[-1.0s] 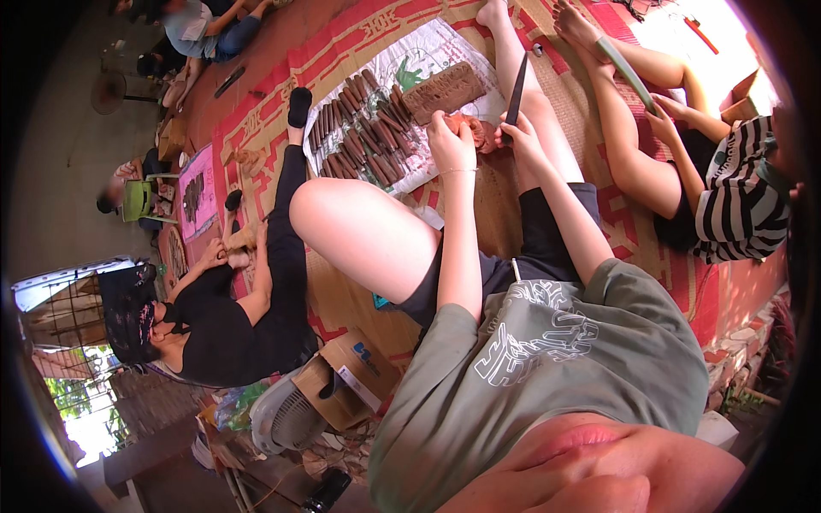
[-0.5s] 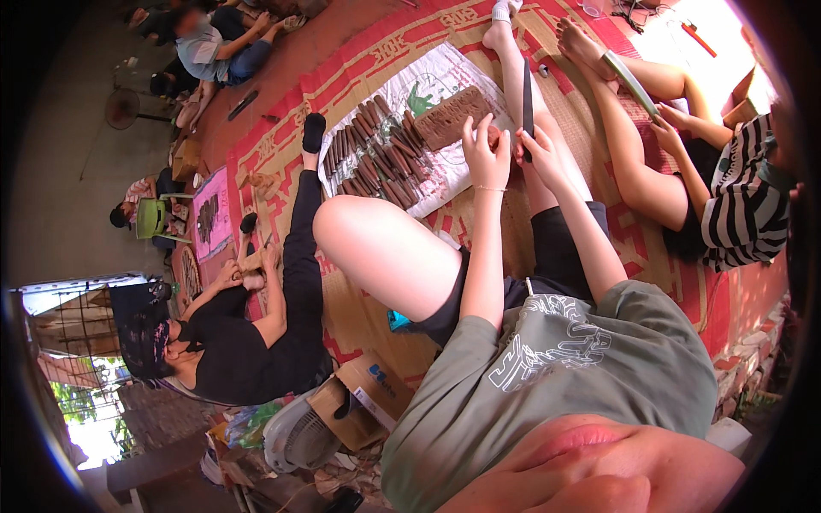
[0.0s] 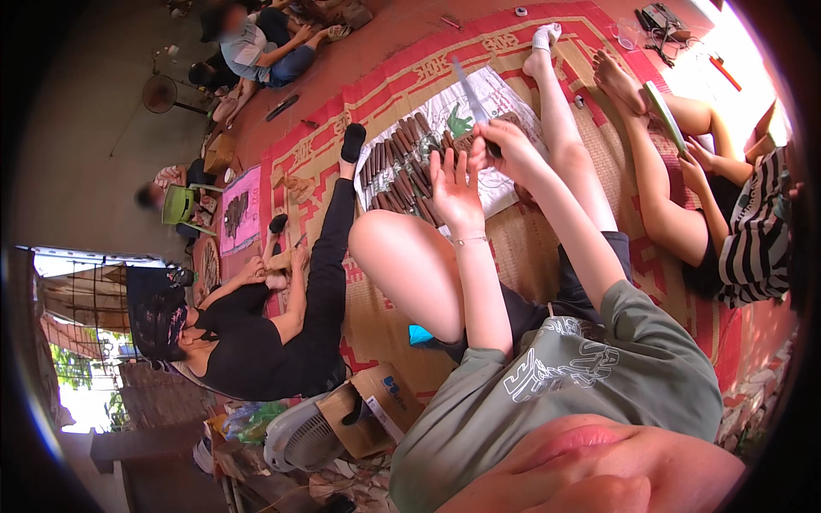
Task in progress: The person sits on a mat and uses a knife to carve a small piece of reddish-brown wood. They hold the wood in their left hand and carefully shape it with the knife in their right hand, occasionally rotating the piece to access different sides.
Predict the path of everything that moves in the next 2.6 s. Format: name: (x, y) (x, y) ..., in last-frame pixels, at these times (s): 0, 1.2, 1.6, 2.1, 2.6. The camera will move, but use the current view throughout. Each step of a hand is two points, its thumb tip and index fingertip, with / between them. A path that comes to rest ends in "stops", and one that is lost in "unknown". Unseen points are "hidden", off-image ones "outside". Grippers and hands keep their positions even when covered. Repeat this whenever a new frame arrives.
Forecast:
long dark-bladed knife: (476, 108) (549, 112) (580, 112) (575, 150) (574, 157)
left hand: (440, 166)/(447, 147) (474, 170)/(493, 149) (502, 167)/(502, 146) (529, 168)/(523, 150) (530, 168)/(529, 152)
right hand: (481, 125)/(474, 135) (551, 134)/(540, 134) (567, 130)/(557, 131) (550, 163)/(551, 160) (548, 166)/(548, 168)

